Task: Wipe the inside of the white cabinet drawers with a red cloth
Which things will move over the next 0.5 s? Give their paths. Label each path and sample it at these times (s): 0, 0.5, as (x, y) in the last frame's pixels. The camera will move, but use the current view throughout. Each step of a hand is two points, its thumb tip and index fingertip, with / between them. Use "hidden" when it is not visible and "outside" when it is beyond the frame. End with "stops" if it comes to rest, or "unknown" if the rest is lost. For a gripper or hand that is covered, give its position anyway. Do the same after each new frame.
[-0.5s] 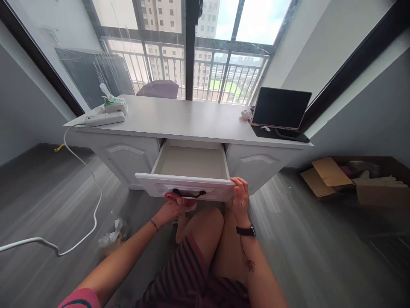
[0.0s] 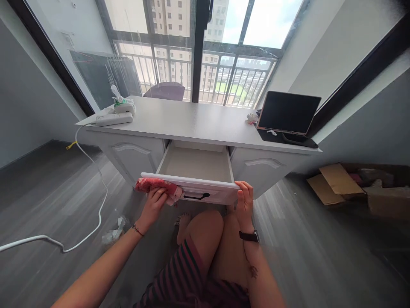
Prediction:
red cloth: (158, 188) (205, 191)
left hand: (162, 196)/(168, 196) (213, 205)/(216, 205)

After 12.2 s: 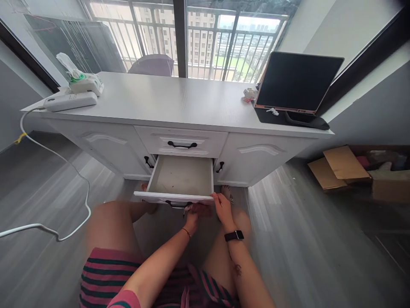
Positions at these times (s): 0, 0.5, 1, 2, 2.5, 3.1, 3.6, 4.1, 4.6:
red cloth: (199, 210) (188, 207) (174, 205) (153, 188) (175, 199) (175, 194) (166, 209) (174, 251) (139, 281)
white drawer with black handle: (181, 188) (178, 189) (179, 188) (180, 179) (182, 166) stops
right hand: (214, 193)/(209, 198) (213, 195)/(209, 199) (213, 194)/(210, 200) (197, 187)/(198, 186) (194, 166)/(198, 164) (190, 171)/(196, 165) (185, 206)/(180, 200) (187, 260)/(188, 242) (157, 285)/(171, 242)

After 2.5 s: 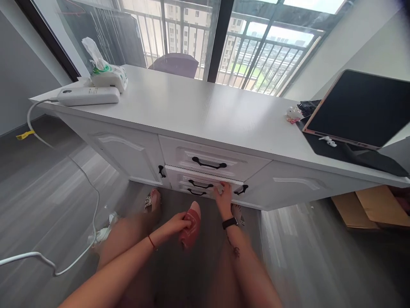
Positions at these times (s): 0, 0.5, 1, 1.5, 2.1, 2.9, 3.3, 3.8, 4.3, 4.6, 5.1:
red cloth: (191, 226) (192, 218) (190, 255) outside outside outside (135, 279) (143, 263) (174, 228) (170, 236) (174, 208)
white drawer with black handle: (210, 160) (210, 160) (210, 160) (210, 160) (210, 160) (210, 160) (210, 160) (210, 160) (205, 159) (202, 174) (207, 188)
left hand: (189, 226)/(192, 224) (188, 218)/(189, 212) (184, 269)/(182, 235) outside outside unknown
right hand: (216, 186)/(219, 183) (211, 191)/(216, 183) (217, 257)/(205, 239) outside outside outside/(190, 292) outside/(150, 287) (186, 240)/(189, 230) (207, 169)/(207, 164) (201, 189)/(203, 186) (196, 221)/(198, 215)

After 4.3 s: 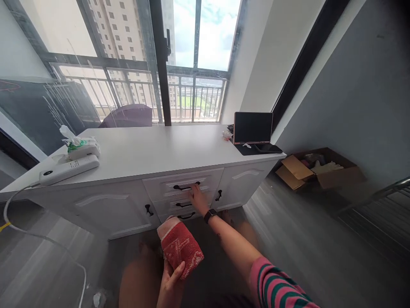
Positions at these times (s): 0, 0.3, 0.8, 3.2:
red cloth: (180, 246) (179, 254) (177, 218) (199, 183)
white drawer with black handle: (184, 184) (186, 196) (194, 205) (188, 211)
left hand: (182, 260)/(172, 243) (174, 272)/(167, 252) (181, 236)/(172, 221) (197, 195)/(200, 184)
right hand: (188, 190)/(187, 187) (189, 207)/(190, 204) (194, 232)/(194, 227) (195, 247)/(195, 240)

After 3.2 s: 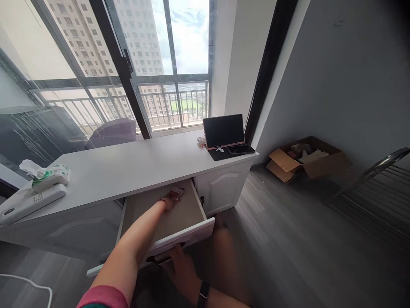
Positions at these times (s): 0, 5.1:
white drawer with black handle: (160, 228) (158, 247)
right hand: (165, 266)/(166, 257) (201, 225)/(198, 225)

